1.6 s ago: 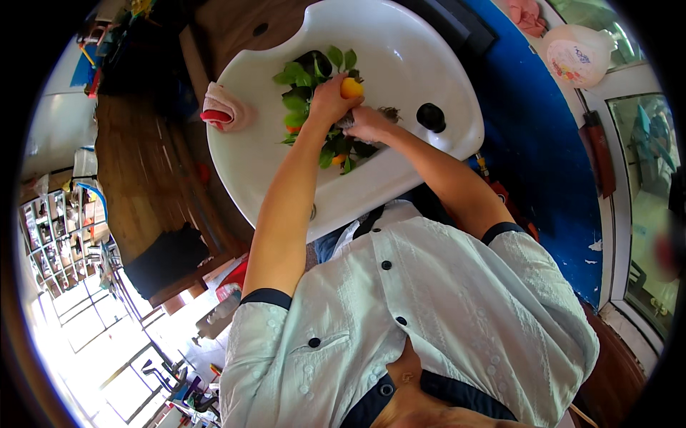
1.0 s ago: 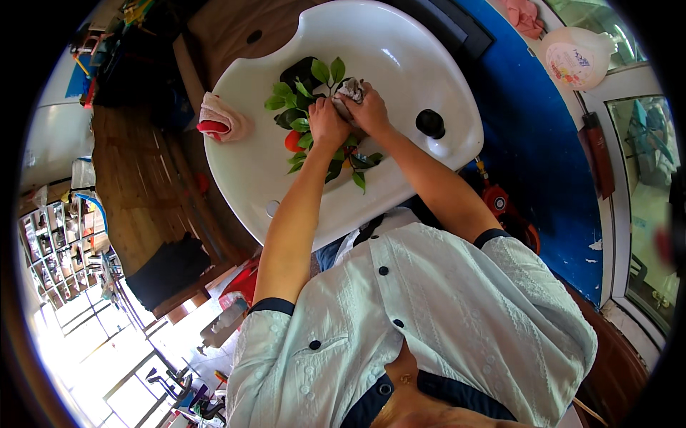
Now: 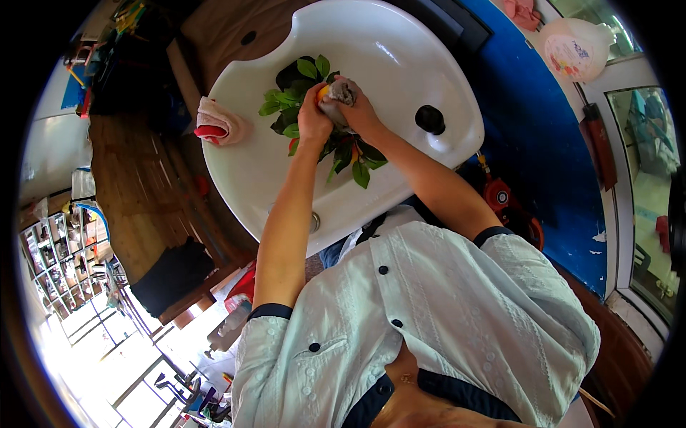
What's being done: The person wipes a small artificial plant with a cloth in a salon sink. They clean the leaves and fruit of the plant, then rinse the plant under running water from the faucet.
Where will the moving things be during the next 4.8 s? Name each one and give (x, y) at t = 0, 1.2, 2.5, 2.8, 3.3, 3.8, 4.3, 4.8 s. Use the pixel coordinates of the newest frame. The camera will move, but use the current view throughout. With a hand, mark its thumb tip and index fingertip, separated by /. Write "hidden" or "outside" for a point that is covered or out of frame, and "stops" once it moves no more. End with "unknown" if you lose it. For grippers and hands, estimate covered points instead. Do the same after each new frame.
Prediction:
artificial potted plant with orange fruit: (322, 120) (319, 117) (347, 131) (350, 134) (342, 138) (346, 142) stops
gray cleaning cloth: (340, 96) (352, 99) (398, 60) (343, 33) (333, 86) (338, 91) stops
left hand: (336, 109)/(326, 86) (352, 136)/(336, 111) (340, 104)/(335, 101) (354, 127)/(350, 109) (321, 111)/(323, 106) (336, 118)/(327, 102) (339, 120)/(325, 103) (353, 126)/(330, 105)
right hand: (333, 95)/(333, 86) (337, 98)/(337, 97) (392, 44)/(394, 40) (325, 48)/(333, 54) (330, 103)/(329, 88) (331, 101)/(335, 85) (332, 90)/(334, 88) (341, 91)/(340, 93)

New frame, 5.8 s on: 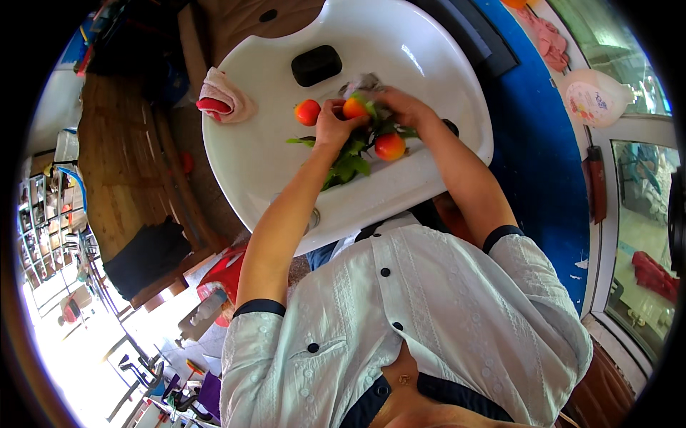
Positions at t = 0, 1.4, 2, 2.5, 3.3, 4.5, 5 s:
artificial potted plant with orange fruit: (354, 141) (358, 112) (356, 116) (360, 117) (362, 120) (365, 115) (369, 116)
gray cleaning cloth: (364, 87) (459, 51) (385, 98) (383, 94) (379, 89) (370, 93) (377, 82)
left hand: (364, 119)/(344, 103) (312, 107)/(310, 106) (335, 119)/(332, 114) (349, 117)/(348, 115) (354, 120)/(353, 116) (351, 115)/(352, 110) (358, 123)/(361, 117)
right hand: (363, 93)/(358, 96) (469, 47)/(472, 34) (382, 98)/(384, 87) (374, 91)/(376, 82) (369, 70)/(371, 71) (360, 93)/(363, 79) (369, 74)/(370, 67)

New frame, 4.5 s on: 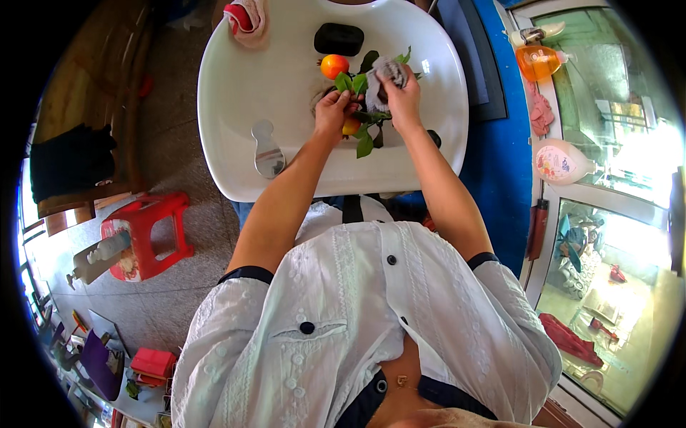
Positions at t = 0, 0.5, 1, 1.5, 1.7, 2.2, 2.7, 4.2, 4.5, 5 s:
gray cleaning cloth: (384, 81) (388, 78) (354, 101) (387, 126) (379, 142) (387, 118) (367, 95) (391, 130) (391, 108) (371, 120)
left hand: (350, 94)/(353, 89) (355, 102)/(359, 98) (342, 115)/(345, 110) (350, 95)/(359, 107) (343, 102)/(346, 111) (338, 111)/(339, 113) (344, 105)/(341, 111) (338, 120)/(341, 110) stops
right hand: (377, 76)/(384, 68) (387, 68)/(389, 64) (355, 110)/(360, 92) (363, 147)/(356, 137) (375, 152)/(366, 140) (347, 102)/(350, 94) (366, 89)/(368, 76) (359, 128)/(356, 119) (385, 99)/(390, 91) (371, 128)/(373, 120)

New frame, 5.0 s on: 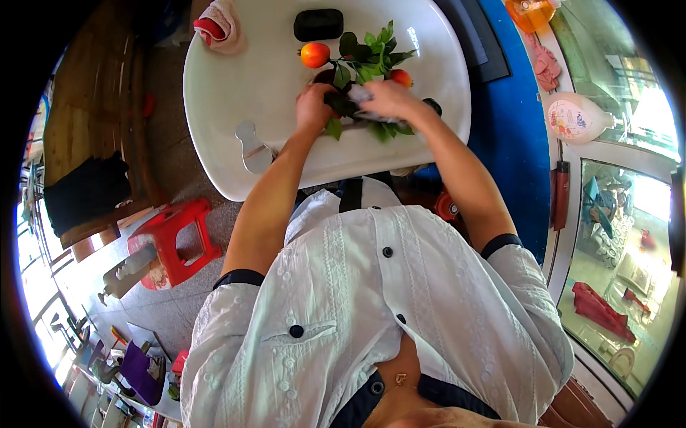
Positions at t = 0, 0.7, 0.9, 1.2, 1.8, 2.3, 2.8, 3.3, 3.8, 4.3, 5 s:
gray cleaning cloth: (364, 98) (340, 81) (358, 95) (370, 99) (377, 97) (374, 105) (327, 93) (400, 101) (352, 107) (401, 111) (394, 120)
left hand: (328, 104)/(332, 92) (334, 108)/(338, 94) (331, 107)/(336, 93) (340, 105)/(341, 90) (328, 92)/(333, 94) (324, 88)/(343, 88) (318, 93)/(331, 84) (328, 79)/(343, 81) (335, 82)/(354, 87) (357, 100)/(341, 86) (351, 99)/(335, 88)
right hand: (365, 106)/(367, 97) (342, 89)/(347, 77) (356, 102)/(354, 92) (368, 100)/(365, 92) (368, 91)/(364, 87) (370, 111)/(361, 91) (330, 108)/(322, 90) (405, 94)/(397, 88) (361, 120)/(357, 108) (403, 115)/(404, 103) (391, 117)/(387, 103)

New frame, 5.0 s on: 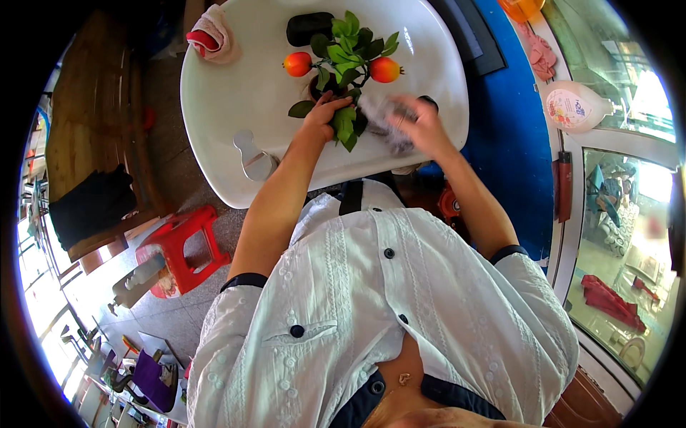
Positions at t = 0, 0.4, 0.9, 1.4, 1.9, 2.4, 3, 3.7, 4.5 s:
artificial potted plant with orange fruit: (343, 81) (341, 81) (336, 78) (337, 74) (333, 74) (338, 72) (336, 72) (341, 71) (343, 64)
gray cleaning cloth: (390, 120) (348, 105) (385, 106) (368, 140) (338, 123) (336, 107) (362, 112) (365, 110) (318, 100)
left hand: (348, 101)/(331, 91) (334, 101)/(332, 88) (332, 99)/(318, 87) (328, 100)/(317, 84) (315, 90)/(327, 89) (304, 82)/(333, 88) (305, 88)/(323, 78) (342, 99)/(339, 90) (333, 104)/(335, 95)
right hand: (386, 117)/(382, 103) (350, 122)/(344, 106) (387, 88)/(388, 79) (348, 159)/(341, 150) (333, 129)/(328, 120) (331, 112)/(329, 97) (356, 110)/(356, 92) (353, 93)/(351, 90) (326, 97)/(313, 87)

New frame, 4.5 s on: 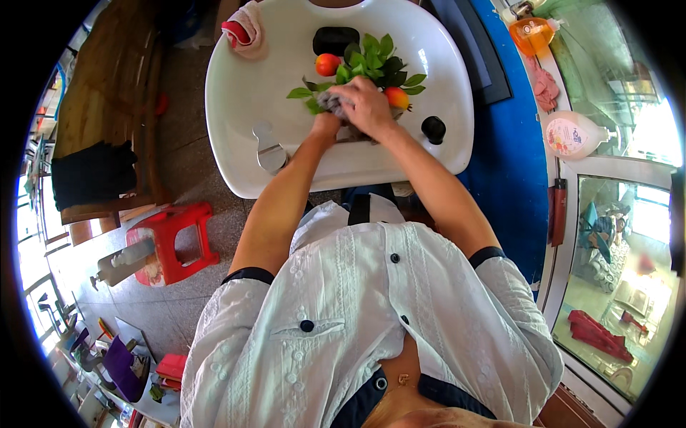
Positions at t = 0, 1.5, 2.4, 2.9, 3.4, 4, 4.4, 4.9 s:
gray cleaning cloth: (337, 107) (322, 105) (367, 138) (377, 133) (378, 101) (400, 105) (390, 100) (386, 103)
left hand: (348, 116)/(350, 108) (347, 105)/(347, 96) (331, 109)/(334, 97) (386, 105)/(378, 94) (370, 104)/(373, 91) (375, 97)/(376, 91) (370, 100)/(375, 99) (362, 96)/(368, 95)
right hand: (344, 105)/(334, 93) (330, 103)/(325, 92) (354, 130)/(347, 101) (351, 140)/(349, 127) (374, 110)/(380, 86) (402, 88)/(414, 77) (394, 83)/(401, 78) (387, 87)/(395, 82)

